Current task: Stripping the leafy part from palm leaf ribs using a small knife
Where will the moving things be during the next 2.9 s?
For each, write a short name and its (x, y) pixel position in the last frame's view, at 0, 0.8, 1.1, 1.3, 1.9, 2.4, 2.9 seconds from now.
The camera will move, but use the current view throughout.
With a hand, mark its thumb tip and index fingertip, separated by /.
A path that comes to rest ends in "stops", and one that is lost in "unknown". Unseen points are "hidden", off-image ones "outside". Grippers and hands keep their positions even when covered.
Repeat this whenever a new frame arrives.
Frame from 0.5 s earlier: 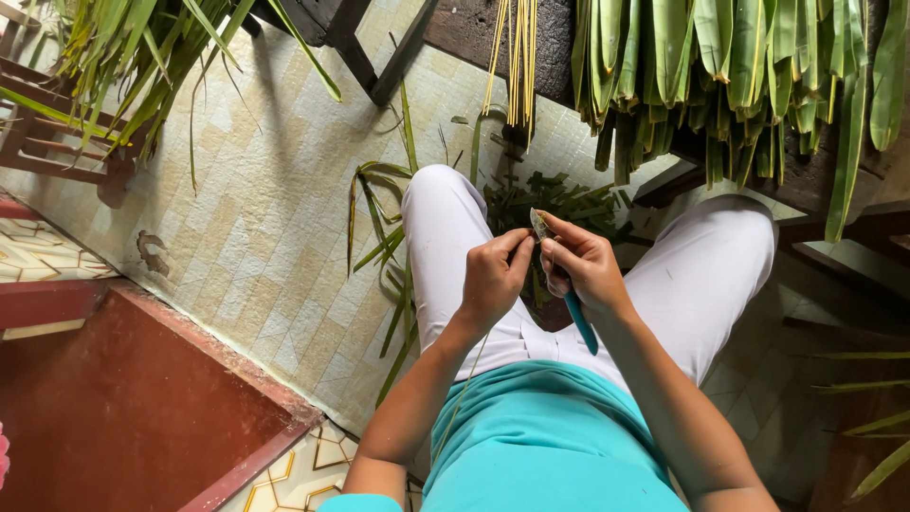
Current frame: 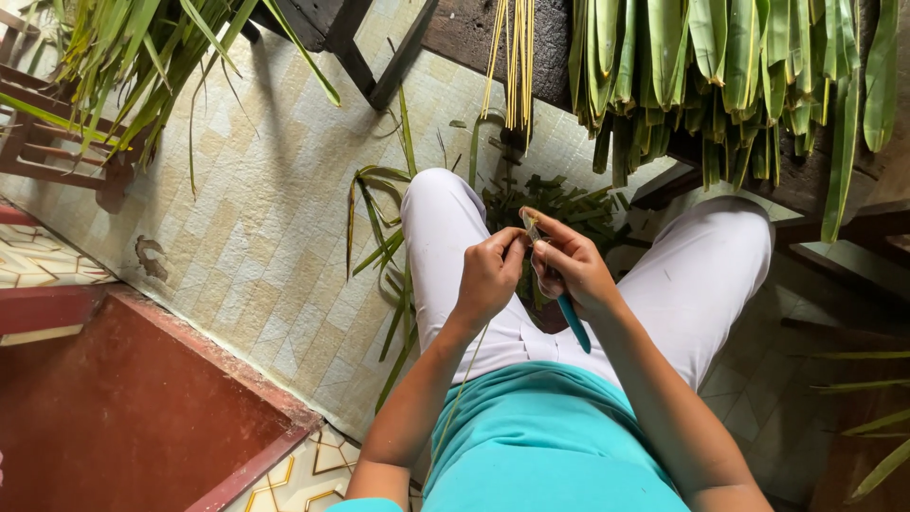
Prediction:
small knife with teal handle: (559, 287) (568, 290) (561, 286) (552, 286) (568, 278) (568, 282) (563, 266)
thin palm leaf rib: (479, 346) (479, 347) (482, 350) (483, 348) (531, 239) stops
left hand: (523, 238)/(533, 240) (538, 248)/(543, 241) (540, 244)/(540, 232) (534, 241)/(534, 230) (528, 232)/(544, 233) (538, 237)/(543, 251) (539, 236)/(545, 234)

